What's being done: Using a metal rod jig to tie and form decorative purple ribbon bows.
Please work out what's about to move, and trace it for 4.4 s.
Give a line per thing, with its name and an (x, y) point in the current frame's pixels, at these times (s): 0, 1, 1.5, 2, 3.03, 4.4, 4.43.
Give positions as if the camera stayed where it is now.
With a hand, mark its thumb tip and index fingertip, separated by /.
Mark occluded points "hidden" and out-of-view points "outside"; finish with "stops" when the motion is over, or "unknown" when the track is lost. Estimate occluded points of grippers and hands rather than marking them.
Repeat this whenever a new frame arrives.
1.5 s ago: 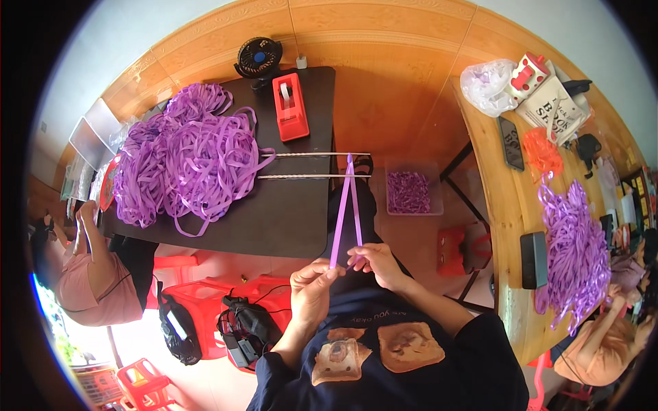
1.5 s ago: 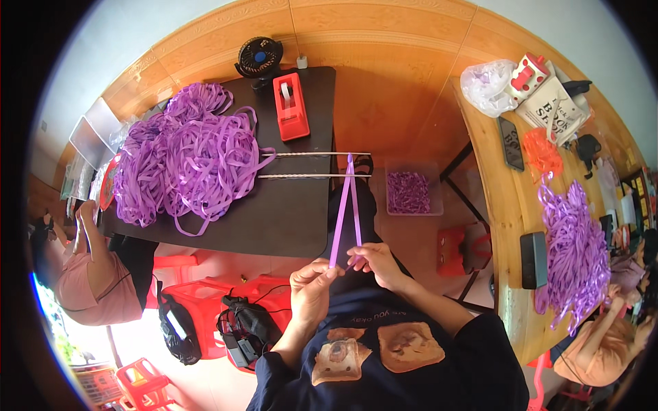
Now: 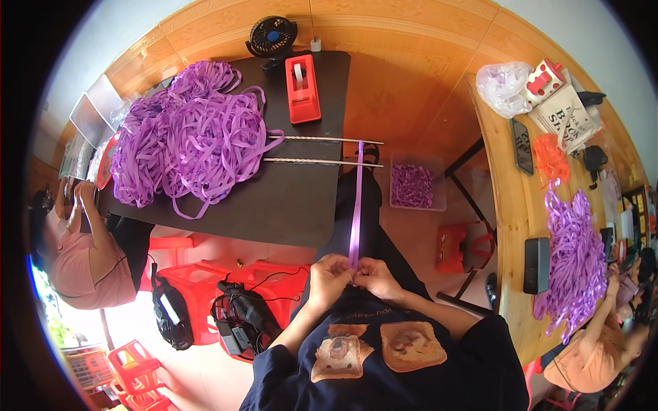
purple ribbon loop: (357, 211) (358, 213) (358, 209) (358, 208) (388, 200) (402, 242) (403, 241)
left hand: (351, 270)/(350, 265) (353, 278)/(356, 277) (339, 268)/(339, 260) (345, 275)/(352, 260) (373, 179)/(376, 178) (393, 240)/(394, 243) (394, 240)/(394, 243)
right hand: (351, 280)/(351, 272) (352, 279)/(353, 277) (354, 274)/(353, 273) (352, 278)/(354, 273) (410, 250)/(414, 246) (408, 245)/(408, 240) (407, 246)/(406, 240)

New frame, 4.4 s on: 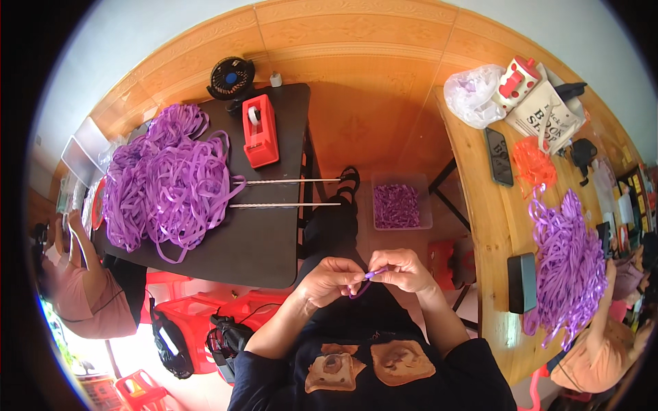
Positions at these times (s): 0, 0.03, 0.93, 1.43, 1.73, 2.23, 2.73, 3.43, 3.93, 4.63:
purple ribbon loop: (368, 276) (368, 276) (371, 284) (369, 287) (370, 289) (371, 287) (374, 279) (384, 272) (379, 269) (326, 194)
left hand: (359, 275)/(361, 278) (359, 275)/(361, 278) (365, 282)/(375, 288) (368, 293)/(370, 298) (368, 297)/(364, 294) (367, 284)/(365, 275) (369, 275)/(377, 281) (370, 277)/(373, 281) (370, 281)/(375, 282) (329, 216)/(331, 214)
right hand: (373, 279)/(372, 274) (372, 280)/(371, 274) (380, 284)/(376, 279) (377, 292)/(373, 286) (378, 291)/(374, 285) (378, 272)/(377, 273) (386, 273)/(384, 271) (398, 262)/(393, 252) (402, 231)/(400, 222) (318, 155)/(315, 146)

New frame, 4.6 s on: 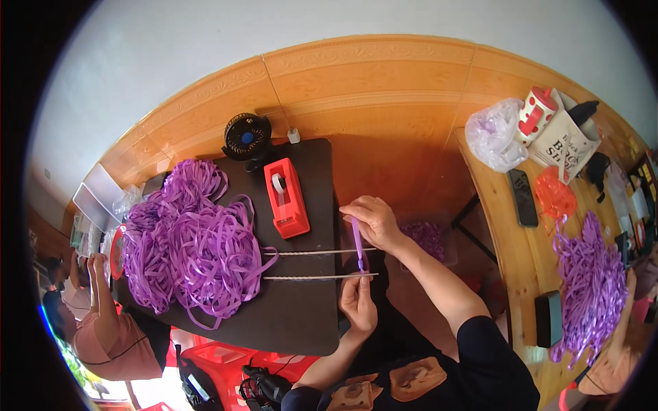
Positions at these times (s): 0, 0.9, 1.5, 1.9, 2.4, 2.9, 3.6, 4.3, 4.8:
purple ribbon loop: (361, 259) (363, 303) (356, 307) (356, 310) (356, 305) (356, 303) (368, 311) (382, 288) (410, 305)
left hand: (365, 280)/(367, 277) (367, 359)/(373, 356) (353, 366)/(358, 364) (361, 372)/(358, 364) (342, 362)/(341, 349) (354, 364)/(351, 346) (372, 326)/(370, 326) (362, 263)/(365, 263) (404, 298)/(407, 297)
right hand: (350, 219)/(346, 211) (368, 331)/(371, 333) (361, 357)/(361, 365) (361, 355)/(361, 364) (360, 354)/(364, 363) (358, 366)/(361, 371) (369, 371)/(375, 371) (404, 331)/(408, 330) (432, 314)/(433, 300)

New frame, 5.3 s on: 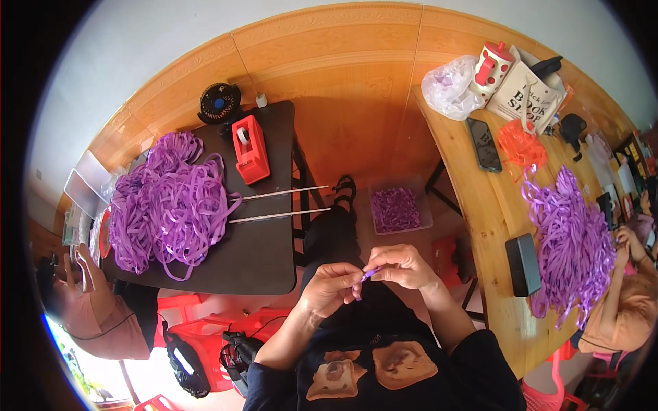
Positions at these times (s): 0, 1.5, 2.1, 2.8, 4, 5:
purple ribbon loop: (367, 275) (364, 277) (357, 262) (317, 205) (324, 252) (322, 257)
left hand: (356, 274)/(361, 277) (357, 285)/(359, 281) (360, 260)/(363, 262) (321, 221)/(325, 215) (331, 311)/(334, 310) (327, 283)/(327, 277)
right hand: (374, 281)/(369, 274) (375, 272)/(371, 263) (375, 232)/(371, 229) (316, 183)/(308, 178) (332, 303)/(330, 306) (329, 322)/(327, 326)

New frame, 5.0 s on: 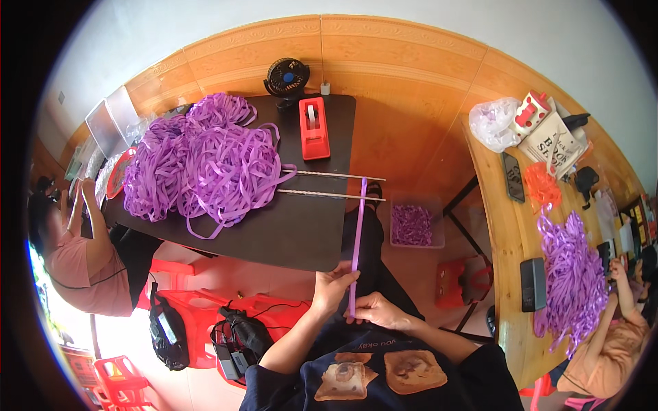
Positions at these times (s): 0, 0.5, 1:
right hand: (350, 312)/(345, 316) (369, 296)/(369, 294) (367, 233)/(362, 226)

